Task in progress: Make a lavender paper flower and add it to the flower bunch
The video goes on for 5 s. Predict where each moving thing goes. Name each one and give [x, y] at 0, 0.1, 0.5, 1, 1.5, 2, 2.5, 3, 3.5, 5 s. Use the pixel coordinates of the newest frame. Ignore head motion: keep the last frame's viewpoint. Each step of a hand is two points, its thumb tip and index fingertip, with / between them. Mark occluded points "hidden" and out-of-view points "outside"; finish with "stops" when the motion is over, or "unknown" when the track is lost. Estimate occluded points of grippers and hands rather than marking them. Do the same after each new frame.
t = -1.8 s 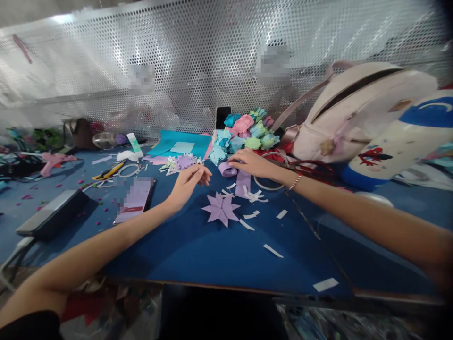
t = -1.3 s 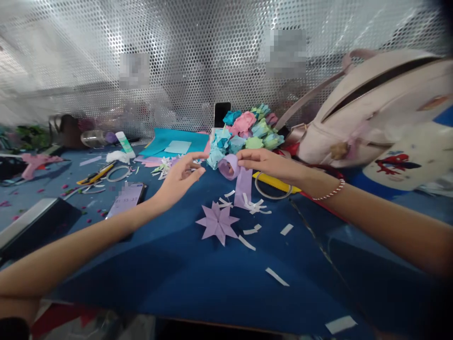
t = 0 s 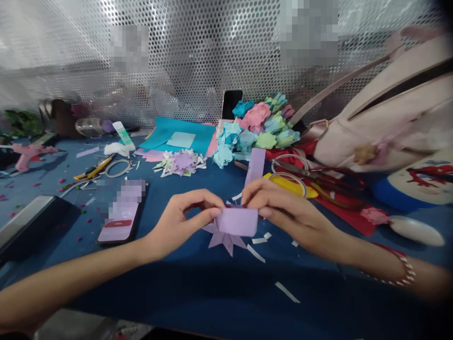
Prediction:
lavender paper ring: [237, 220] [238, 222] [236, 218] [231, 216] [230, 216] [229, 217] [231, 214] [228, 220] [222, 222] [240, 238]
lavender paper star: [228, 239] [228, 239] [228, 239] [228, 239] [228, 239] [228, 239] [228, 239] [226, 233] [221, 233] [242, 246]
left hand: [223, 210]/[224, 216] [222, 216]/[226, 222] [219, 226]/[223, 228] [219, 222]/[218, 228] [219, 221]/[219, 227] [222, 218]/[219, 225] [227, 223]/[227, 217] [222, 214]/[229, 194] [218, 209]/[234, 202] [241, 214]/[256, 215]
right hand: [255, 209]/[250, 221] [261, 212]/[250, 225] [256, 216]/[243, 223] [249, 214]/[239, 224] [247, 214]/[239, 226] [246, 216]/[239, 225] [244, 208]/[233, 195] [246, 212]/[232, 203] [258, 205]/[246, 199] [252, 221]/[258, 224]

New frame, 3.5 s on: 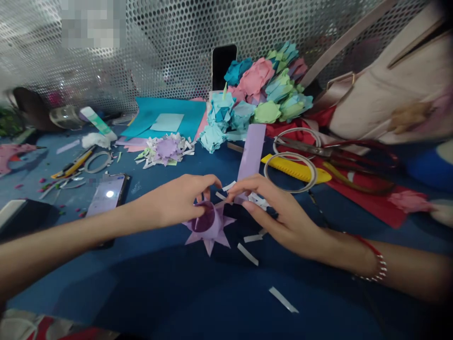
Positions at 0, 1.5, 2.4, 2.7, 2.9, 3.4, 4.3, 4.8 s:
lavender paper ring: [205, 220] [215, 249] [203, 245] [206, 239] [210, 232] [241, 220] [236, 244] [233, 257]
lavender paper star: [210, 229] [228, 245] [220, 238] [221, 230] [221, 230] [238, 224] [234, 245] [232, 255]
left hand: [200, 205]/[220, 195] [220, 217]/[239, 218] [209, 220]/[214, 225] [210, 218]/[208, 214] [215, 221]/[217, 211] [240, 216]/[241, 208] [237, 239]/[244, 214] [224, 231]/[244, 239]
right hand: [245, 202]/[229, 195] [236, 224]/[243, 227] [238, 210]/[237, 218] [238, 224]/[224, 226] [237, 223]/[225, 232] [262, 178]/[258, 182] [264, 186]/[257, 197] [260, 191]/[256, 203]

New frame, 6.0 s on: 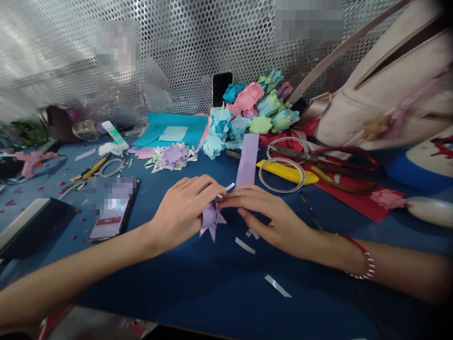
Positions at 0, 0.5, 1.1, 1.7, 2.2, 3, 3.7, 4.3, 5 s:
lavender paper ring: [207, 214] [205, 209] [198, 207] [196, 208] [205, 208] [204, 201] [205, 200] [201, 197] [207, 202]
lavender paper star: [214, 218] [214, 211] [208, 209] [202, 216] [217, 212] [209, 208] [216, 201] [210, 199] [215, 204]
left hand: [204, 199]/[221, 198] [205, 209]/[224, 205] [189, 199]/[210, 193] [190, 193]/[203, 200] [206, 196]/[220, 188] [204, 193]/[211, 198] [196, 186]/[218, 182] [194, 180]/[202, 189] [207, 189]/[214, 194]
right hand: [242, 209]/[217, 210] [240, 212]/[215, 214] [239, 198]/[222, 198] [241, 198]/[226, 203] [239, 205]/[218, 206] [239, 201]/[219, 203] [238, 203]/[214, 192] [240, 200]/[218, 192] [240, 199]/[219, 189]

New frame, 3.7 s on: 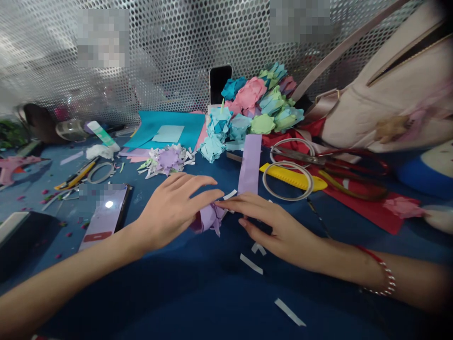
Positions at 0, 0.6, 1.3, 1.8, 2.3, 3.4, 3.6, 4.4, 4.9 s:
lavender paper ring: [205, 217] [200, 214] [208, 221] [205, 216] [195, 213] [192, 177] [212, 201] [173, 179] [190, 187]
lavender paper star: [217, 217] [211, 216] [216, 222] [215, 219] [204, 214] [201, 176] [225, 203] [178, 183] [190, 196]
left hand: [195, 199]/[219, 194] [192, 191]/[201, 202] [207, 205]/[215, 209] [198, 195]/[220, 194] [196, 191]/[203, 202] [195, 191]/[199, 207] [204, 207]/[210, 230] [163, 168]/[173, 170] [162, 150]/[168, 144]
right hand: [242, 218]/[215, 206] [244, 215]/[219, 206] [244, 212]/[220, 201] [244, 212]/[221, 203] [244, 211]/[221, 204] [247, 210]/[226, 212] [247, 211]/[229, 216] [237, 222]/[218, 226] [255, 228]/[236, 227]

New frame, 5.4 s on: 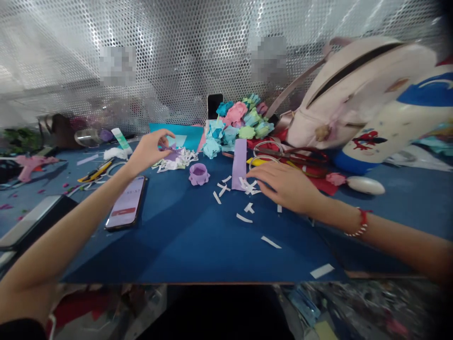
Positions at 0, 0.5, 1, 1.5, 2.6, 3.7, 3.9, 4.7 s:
lavender paper star: [172, 154] [217, 239] [211, 208] stops
thin white tape roll: [266, 163] [267, 172] [235, 193] [216, 177] [222, 185] [224, 178] [224, 174] [229, 174]
left hand: [173, 152]/[176, 141] [208, 238]/[213, 240] [210, 221]/[214, 209] [220, 185]/[215, 158] [213, 173]/[220, 165] [218, 184]/[210, 176] [220, 186]/[214, 182] [222, 187]/[219, 190]
right hand: [258, 181]/[247, 179] [275, 179]/[276, 183] [236, 195]/[228, 192] [221, 188]/[223, 181] [220, 206]/[219, 209] [224, 193]/[215, 194] [226, 191]/[215, 192] [232, 186]/[226, 194]

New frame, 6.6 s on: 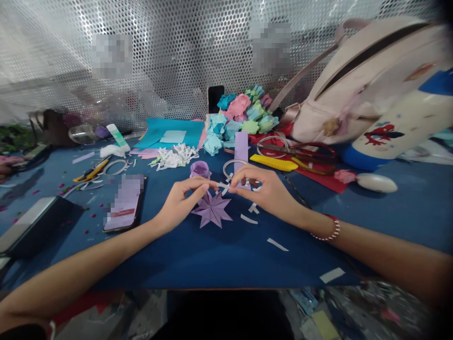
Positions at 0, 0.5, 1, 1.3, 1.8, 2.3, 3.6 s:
lavender paper star: [212, 209] [212, 209] [212, 209] [213, 209] [212, 196] [211, 196] [206, 192]
short piece of white tape: [222, 185] [224, 191] [219, 197] [220, 199] [215, 196] [217, 196] [215, 191]
left hand: [209, 184]/[219, 187] [196, 179]/[199, 175] [210, 191]/[207, 180] [216, 202]/[211, 180] [217, 199]/[210, 181] [218, 199]/[213, 182] [215, 193]/[206, 177]
right hand: [227, 187]/[232, 191] [224, 191]/[224, 185] [222, 195]/[219, 174] [223, 200]/[219, 176] [233, 184]/[235, 184] [223, 193]/[228, 199] [229, 179]/[230, 195]

